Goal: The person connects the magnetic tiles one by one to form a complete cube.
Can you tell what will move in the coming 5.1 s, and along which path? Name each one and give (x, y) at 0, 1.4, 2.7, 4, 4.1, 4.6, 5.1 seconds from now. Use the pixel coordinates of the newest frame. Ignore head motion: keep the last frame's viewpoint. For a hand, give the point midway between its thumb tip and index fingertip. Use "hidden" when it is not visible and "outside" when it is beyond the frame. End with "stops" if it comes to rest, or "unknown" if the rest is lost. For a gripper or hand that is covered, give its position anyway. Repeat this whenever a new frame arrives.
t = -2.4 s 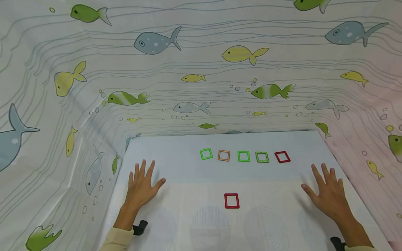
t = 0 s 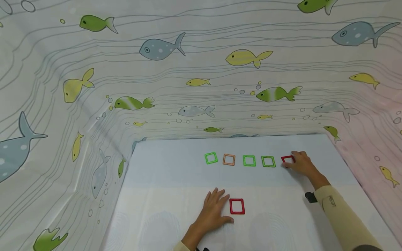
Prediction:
red square magnetic tile: (288, 160) (296, 166) (253, 187) (236, 197) stops
right hand: (286, 159) (294, 160) (252, 184) (236, 195) stops

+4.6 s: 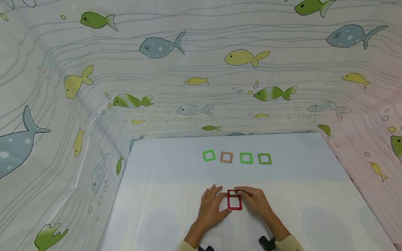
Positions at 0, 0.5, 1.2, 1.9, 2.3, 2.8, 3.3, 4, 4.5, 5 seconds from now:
left hand: (225, 203) (225, 203) (225, 203) (225, 203) (225, 203) (225, 203) (225, 199) (231, 197) stops
right hand: (233, 192) (232, 192) (232, 192) (233, 192) (233, 192) (233, 191) (233, 192) (234, 192) (244, 184) (266, 166)

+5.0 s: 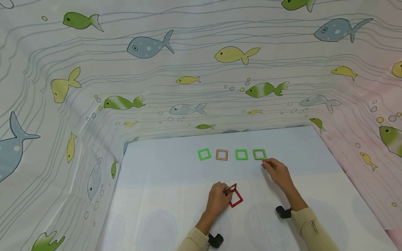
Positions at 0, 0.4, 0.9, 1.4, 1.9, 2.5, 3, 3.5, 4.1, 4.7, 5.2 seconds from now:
dark green square magnetic tile: (259, 154) (259, 154) (259, 154) (260, 155) (260, 153) (263, 154) (263, 162) (256, 176) (246, 185) (240, 188) (241, 188)
right hand: (260, 162) (265, 154) (261, 151) (257, 154) (258, 154) (264, 151) (264, 162) (256, 180) (247, 190) (243, 195) (242, 195)

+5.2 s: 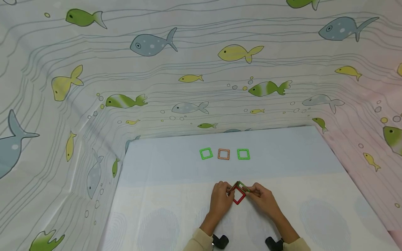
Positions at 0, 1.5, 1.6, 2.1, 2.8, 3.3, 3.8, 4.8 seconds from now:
red square magnetic tile: (234, 188) (232, 189) (232, 189) (230, 191) (233, 194) (234, 195) (237, 196) (240, 196)
dark green square magnetic tile: (243, 188) (241, 186) (240, 186) (237, 185) stops
left hand: (229, 192) (222, 184) (223, 184) (229, 186) (229, 191) (229, 192) (230, 193) (232, 195)
right hand: (244, 195) (242, 191) (242, 190) (239, 187) (237, 189) (246, 177) (247, 155) (242, 154)

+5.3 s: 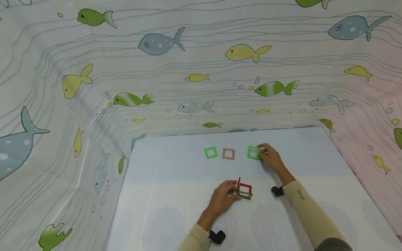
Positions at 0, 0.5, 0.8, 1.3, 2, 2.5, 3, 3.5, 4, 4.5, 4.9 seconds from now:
bright green square magnetic tile: (254, 153) (254, 163) (251, 170) (249, 180) (247, 183) stops
right hand: (255, 151) (255, 162) (252, 171) (250, 181) (248, 185) (247, 187) (247, 186) (246, 185) (246, 188) stops

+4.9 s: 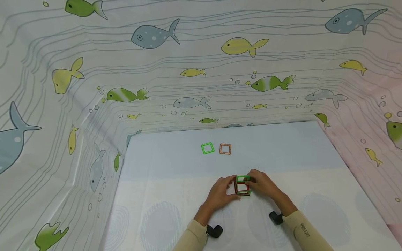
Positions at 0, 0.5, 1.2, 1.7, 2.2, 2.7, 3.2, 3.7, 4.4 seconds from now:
red square magnetic tile: (244, 193) (245, 192) (244, 191) (245, 190) (246, 188) (247, 187) stops
orange square magnetic tile: (225, 149) (225, 149) (225, 149) (225, 149) (227, 148) (238, 151) (243, 167) (244, 173) (244, 176)
right hand: (242, 184) (244, 180) (234, 156) (226, 148) (227, 149) (239, 152) (245, 169) (245, 176) (246, 179)

